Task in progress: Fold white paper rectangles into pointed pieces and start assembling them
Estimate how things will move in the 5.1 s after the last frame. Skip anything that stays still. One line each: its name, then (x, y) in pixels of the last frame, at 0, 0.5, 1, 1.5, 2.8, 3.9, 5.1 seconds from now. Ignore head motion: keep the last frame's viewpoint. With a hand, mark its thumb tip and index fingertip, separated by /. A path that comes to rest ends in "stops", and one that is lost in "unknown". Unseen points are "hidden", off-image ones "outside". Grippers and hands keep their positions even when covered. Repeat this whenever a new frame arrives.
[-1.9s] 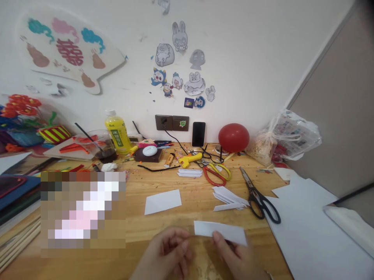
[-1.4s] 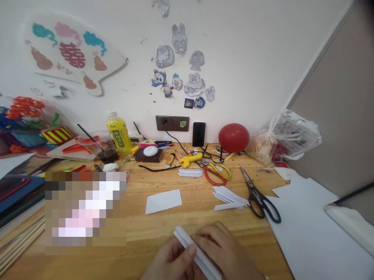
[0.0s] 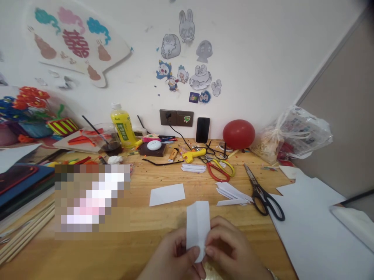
white paper piece: (198, 229) (199, 228) (200, 227) (199, 226) (201, 225) (203, 245) (215, 272)
left hand: (209, 250)/(203, 252) (213, 253)/(207, 246) (216, 255)/(209, 252) (218, 255)/(207, 251) (215, 251)/(207, 249) (200, 232)/(187, 246) (209, 242)/(199, 264)
right hand: (208, 249)/(205, 253) (206, 245)/(207, 248) (208, 246)/(205, 247) (206, 247)/(206, 242) (208, 246)/(206, 240) (209, 243)/(208, 250) (208, 247)/(207, 248)

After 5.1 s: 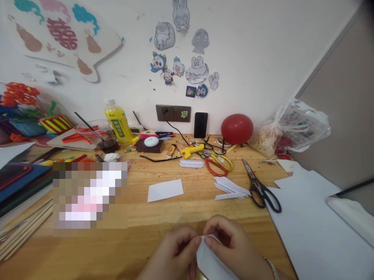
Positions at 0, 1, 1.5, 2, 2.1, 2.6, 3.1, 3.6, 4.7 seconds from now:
white paper piece: (213, 263) (213, 262) (208, 264) (210, 245) (206, 241) (193, 223) (197, 225) (199, 221) (199, 224)
left hand: (207, 235)/(197, 256) (200, 236)/(192, 259) (207, 241)/(194, 256) (211, 254)/(212, 250) (209, 244)/(208, 247) (197, 227)/(195, 231) (205, 240)/(202, 231) (212, 252)/(205, 231) (214, 253)/(208, 234)
right hand: (206, 239)/(205, 241) (207, 233)/(201, 228) (206, 244)/(200, 237) (214, 219)/(207, 220) (215, 222)/(206, 218) (202, 249)/(197, 249) (206, 250)/(201, 250) (202, 240)/(205, 233) (203, 243)/(204, 228)

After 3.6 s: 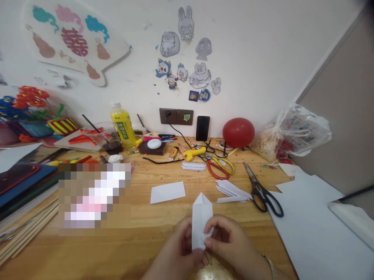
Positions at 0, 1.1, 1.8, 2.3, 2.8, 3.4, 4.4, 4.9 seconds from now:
white paper piece: (202, 223) (201, 227) (213, 245) (210, 258) (210, 259) (209, 261) (213, 264) (213, 264)
left hand: (214, 254)/(207, 233) (217, 255)/(210, 237) (199, 244)/(196, 252) (206, 238)/(196, 254) (204, 236)/(197, 254) (210, 237)/(199, 248) (206, 233)/(197, 257) (203, 238)/(198, 257)
right hand: (204, 242)/(207, 235) (206, 245)/(206, 230) (218, 227)/(213, 225) (207, 241)/(204, 244) (205, 241)/(203, 242) (206, 240)/(200, 244) (205, 243)/(203, 241) (204, 244)/(204, 241)

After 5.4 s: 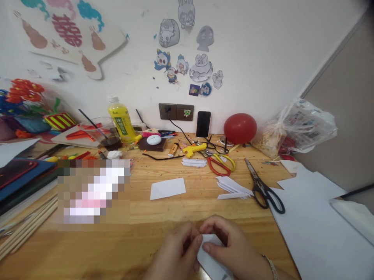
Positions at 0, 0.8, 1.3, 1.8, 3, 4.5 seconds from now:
white paper piece: (213, 259) (213, 263) (207, 241) (200, 233) stops
left hand: (202, 235)/(198, 251) (206, 240)/(198, 260) (192, 229)/(184, 251) (193, 239)/(188, 250) (183, 230)/(185, 235) (183, 233)/(186, 239)
right hand: (203, 248)/(202, 236) (207, 240)/(205, 234) (220, 216)/(215, 215) (209, 243)/(212, 243) (213, 228)/(213, 236) (216, 230)/(216, 241)

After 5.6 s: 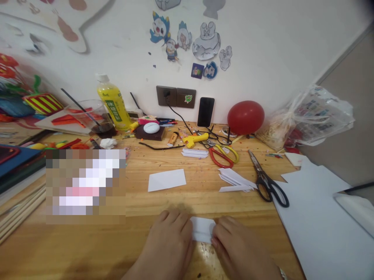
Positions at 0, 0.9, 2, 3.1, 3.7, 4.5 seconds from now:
white paper piece: (202, 230) (201, 230) (202, 226) (204, 224) (205, 220) (204, 215)
left hand: (186, 231)/(191, 238) (181, 232)/(182, 232) (181, 221)/(177, 223) (197, 232)/(202, 229) (198, 227)/(201, 228) (193, 220)/(197, 227)
right hand: (216, 237)/(216, 246) (219, 238)/(216, 234) (231, 245)/(221, 258) (212, 226)/(210, 222) (219, 220)/(217, 229) (218, 214)/(217, 220)

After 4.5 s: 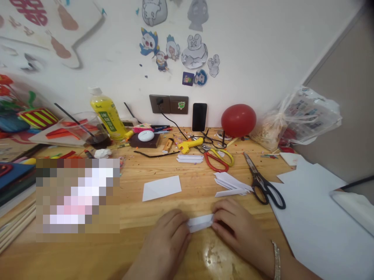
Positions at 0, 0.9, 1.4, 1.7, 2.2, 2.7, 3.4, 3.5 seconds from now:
left hand: (188, 229)/(193, 237) (183, 234)/(188, 244) (185, 229)/(188, 241) (184, 229)/(187, 239) (182, 227)/(185, 236) (180, 230)/(187, 233) (171, 239)/(189, 235) (172, 238)/(188, 234)
right hand: (215, 221)/(214, 227) (215, 226)/(214, 232) (214, 225)/(215, 229) (215, 225)/(215, 230) (216, 225)/(216, 225) (217, 224)/(207, 226) (220, 229)/(213, 233) (220, 228)/(214, 234)

